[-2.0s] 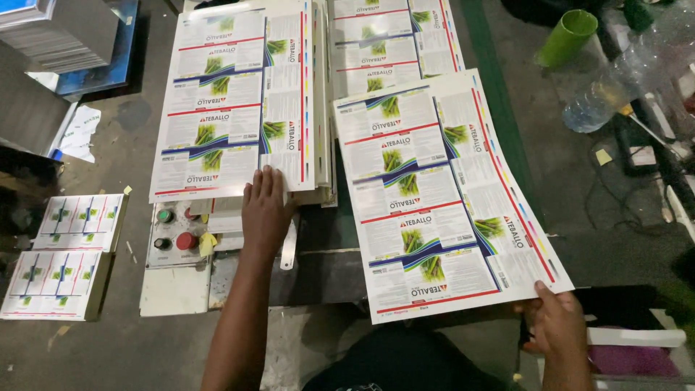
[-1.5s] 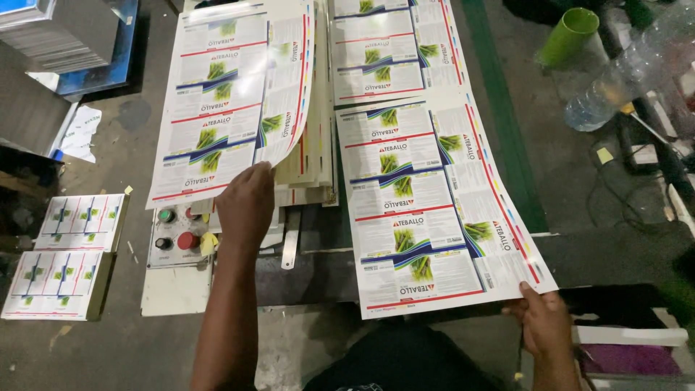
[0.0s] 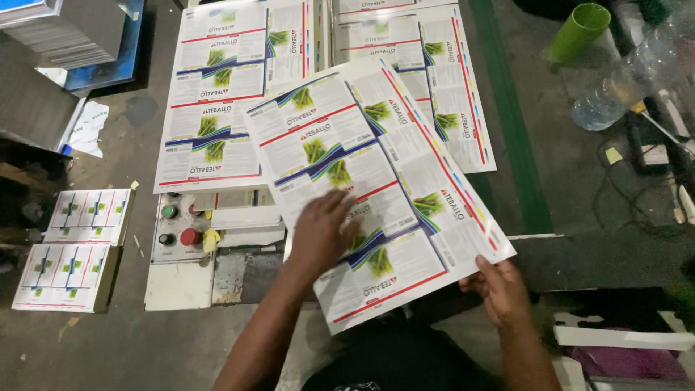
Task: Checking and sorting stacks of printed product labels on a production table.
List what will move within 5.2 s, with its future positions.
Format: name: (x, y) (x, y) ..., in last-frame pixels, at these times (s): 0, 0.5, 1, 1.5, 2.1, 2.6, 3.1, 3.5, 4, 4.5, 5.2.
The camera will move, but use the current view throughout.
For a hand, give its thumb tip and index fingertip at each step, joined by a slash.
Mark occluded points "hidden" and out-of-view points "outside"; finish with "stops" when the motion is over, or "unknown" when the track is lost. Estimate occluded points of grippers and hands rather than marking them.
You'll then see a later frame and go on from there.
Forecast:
printed label sheet: (369, 190) (445, 186) (442, 198) (422, 171) (390, 27) stops
printed label sheet: (237, 89) (237, 89) (239, 96) (262, 132) (309, 172) (367, 194) (443, 187) (447, 192) (430, 190) (400, 44) (400, 44)
printed label sheet: hidden hidden hidden (208, 47) (208, 47) (208, 47) (208, 47) (237, 87) (254, 130) (245, 162) (344, 185)
left hand: (359, 222)/(353, 200) (306, 191)/(279, 161) (274, 166)/(270, 165) (310, 198)/(305, 197) (401, 250)/(396, 245) (374, 230)/(366, 209) (306, 196)/(277, 159) (280, 174)/(278, 167) (307, 206)/(304, 197) (318, 219)/(314, 212) (412, 272)/(412, 240)
right hand: (478, 258)/(470, 252) (540, 274)/(536, 266) (534, 284)/(527, 278) (497, 257)/(493, 254) (458, 263)/(453, 249) (481, 257)/(473, 248) (543, 273)/(540, 262) (541, 279)/(538, 270) (512, 281)/(507, 276) (496, 246)/(495, 234) (451, 260)/(441, 253)

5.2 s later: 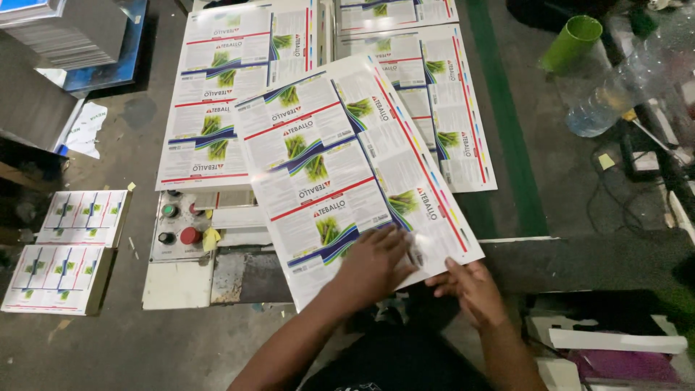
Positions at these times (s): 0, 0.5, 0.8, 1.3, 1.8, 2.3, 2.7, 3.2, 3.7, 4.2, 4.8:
printed label sheet: (350, 179) (422, 199) (452, 194) (441, 203) (423, 171) (398, 35) stops
printed label sheet: (237, 87) (237, 87) (237, 87) (247, 107) (271, 136) (298, 167) (341, 183) (422, 199) (451, 206) (432, 197) (400, 26)
printed label sheet: hidden hidden hidden hidden (230, 43) (230, 43) (230, 43) (230, 43) (240, 96) (261, 119) (275, 144)
left hand: (410, 273)/(410, 241) (304, 182)/(285, 157) (295, 193)/(281, 168) (283, 172)/(278, 173) (317, 206)/(313, 203) (382, 243)/(379, 236) (423, 276)/(418, 252) (306, 179)/(288, 155) (292, 186)/(285, 172) (304, 188)/(301, 182) (326, 213)/(324, 205)
right hand: (449, 263)/(439, 255) (522, 273)/(517, 267) (540, 283)/(533, 279) (528, 289)/(522, 283) (490, 257)/(482, 255) (457, 260)/(452, 246) (447, 258)/(437, 254) (534, 271)/(531, 265) (553, 288)/(548, 280) (529, 285)/(524, 281) (499, 247)/(496, 237)

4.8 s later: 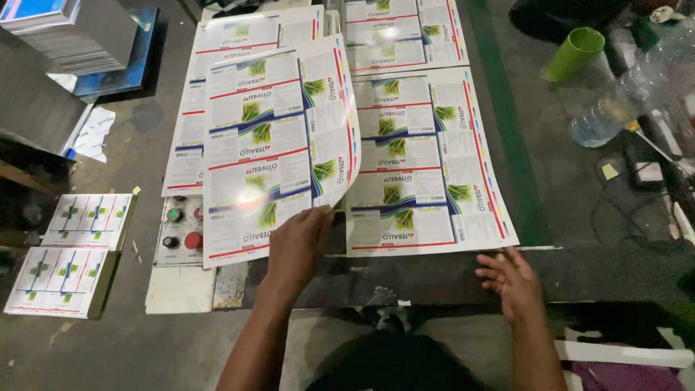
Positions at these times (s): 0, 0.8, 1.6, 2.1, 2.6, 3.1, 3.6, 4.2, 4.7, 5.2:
printed label sheet: (282, 150) (373, 195) (454, 204) (433, 199) (424, 163) (401, 43) stops
printed label sheet: (233, 39) (233, 39) (233, 39) (258, 110) (281, 145) (338, 189) (396, 199) (457, 204) (448, 206) (429, 191)
printed label sheet: hidden hidden hidden hidden (247, 91) (247, 91) (247, 91) (247, 91) (253, 97) (246, 107)
left hand: (329, 218)/(327, 210) (378, 235)/(371, 218) (291, 190)/(274, 173) (288, 175)/(284, 174) (321, 210)/(319, 207) (416, 277)/(412, 268) (344, 216)/(342, 200) (308, 198)/(292, 177) (299, 188)/(289, 173) (284, 178)/(282, 179)
right hand: (500, 253)/(497, 243) (474, 269)/(465, 264) (546, 289)/(539, 283) (518, 291)/(513, 284) (498, 248)/(493, 242) (431, 280)/(423, 264) (491, 269)/(484, 264) (537, 291)/(529, 285) (521, 293)/(516, 286) (486, 255)/(478, 252)

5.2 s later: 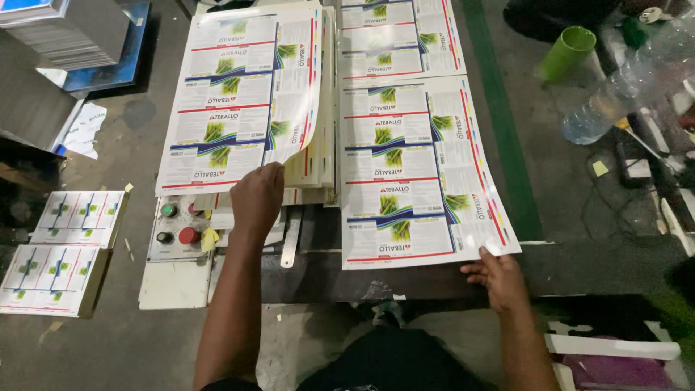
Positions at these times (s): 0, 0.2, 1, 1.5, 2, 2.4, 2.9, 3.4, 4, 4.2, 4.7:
printed label sheet: (421, 169) outside stops
printed label sheet: (243, 96) (239, 116) (346, 266) (398, 227) (426, 192) (421, 194) (411, 159) outside stops
printed label sheet: hidden hidden (241, 92) (241, 92) (241, 92) (248, 91) (243, 91) (243, 109) (348, 175) (390, 178) (451, 186)
left hand: (282, 171)/(279, 172) (287, 178)/(285, 179) (399, 319)/(397, 303) (326, 234)/(324, 219) (295, 188)/(271, 164) (282, 179)/(278, 174) (291, 189)/(271, 160) (279, 177)/(278, 175) (379, 253)/(376, 233) (332, 199)/(330, 183) (303, 166)/(288, 141)
right hand: (483, 249)/(475, 246) (485, 254)/(482, 244) (426, 283)/(420, 275) (501, 272)/(497, 268) (517, 268)/(514, 261) (504, 272)/(500, 265) (484, 215)/(481, 211) (455, 247)/(454, 234) (423, 247)/(414, 245) (467, 253)/(462, 249) (523, 271)/(521, 264)

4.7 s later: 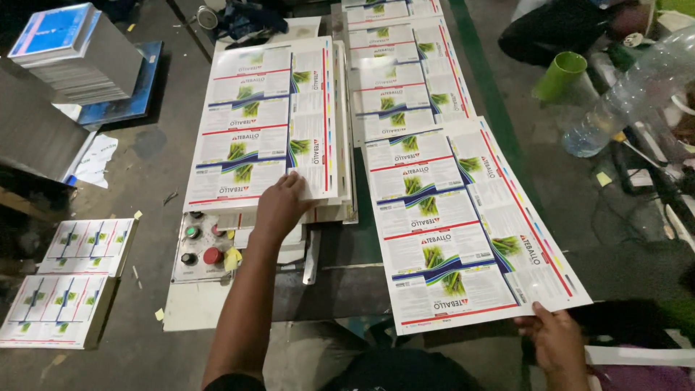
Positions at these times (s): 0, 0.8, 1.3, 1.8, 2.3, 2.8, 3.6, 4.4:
printed label sheet: (467, 223) (445, 198) (436, 76) stops
printed label sheet: (266, 119) (285, 178) (339, 218) (391, 244) (463, 226) (457, 225) (422, 28) (422, 28)
printed label sheet: hidden (269, 88) (269, 88) (269, 88) (269, 88) (273, 129) (316, 189) (385, 228)
left hand: (314, 201)/(298, 176) (321, 242)/(320, 237) (387, 288)/(386, 277) (380, 265)/(374, 242) (323, 216)/(297, 185) (293, 193)/(291, 197) (356, 255)/(353, 252) (354, 237)/(349, 221)
right hand: (537, 305)/(534, 297) (484, 265)/(479, 262) (446, 286)/(440, 272) (468, 284)/(460, 276) (531, 293)/(529, 283) (525, 305)/(525, 297) (501, 276)/(502, 266) (481, 292)/(473, 285)

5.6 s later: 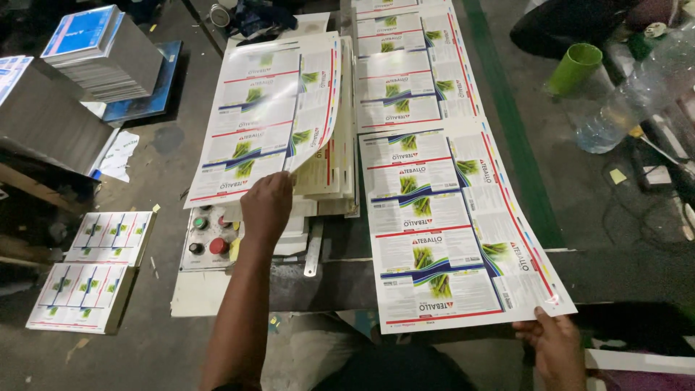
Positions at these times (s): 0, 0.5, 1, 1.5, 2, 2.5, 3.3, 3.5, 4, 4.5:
printed label sheet: (456, 223) (445, 194) (418, 56) stops
printed label sheet: (269, 119) (287, 169) (334, 227) (376, 228) (451, 215) (463, 221) (441, 185) stops
printed label sheet: hidden (257, 77) (257, 77) (257, 77) (257, 77) (276, 111) (294, 178) (299, 211) (362, 220) (430, 227)
left hand: (290, 177)/(286, 178) (326, 227)/(323, 222) (403, 277)/(400, 270) (389, 257)/(387, 241) (320, 204)/(292, 175) (302, 185)/(298, 176) (318, 221)/(318, 217) (343, 245)/(341, 235) (424, 302)/(422, 277) (314, 196)/(302, 177)
right hand: (539, 309)/(533, 303) (506, 265)/(502, 262) (455, 283)/(450, 268) (470, 278)/(461, 273) (530, 294)/(524, 288) (535, 302)/(527, 299) (504, 267)/(498, 261) (498, 280)/(498, 269) (442, 280)/(433, 275) (520, 290)/(514, 284)

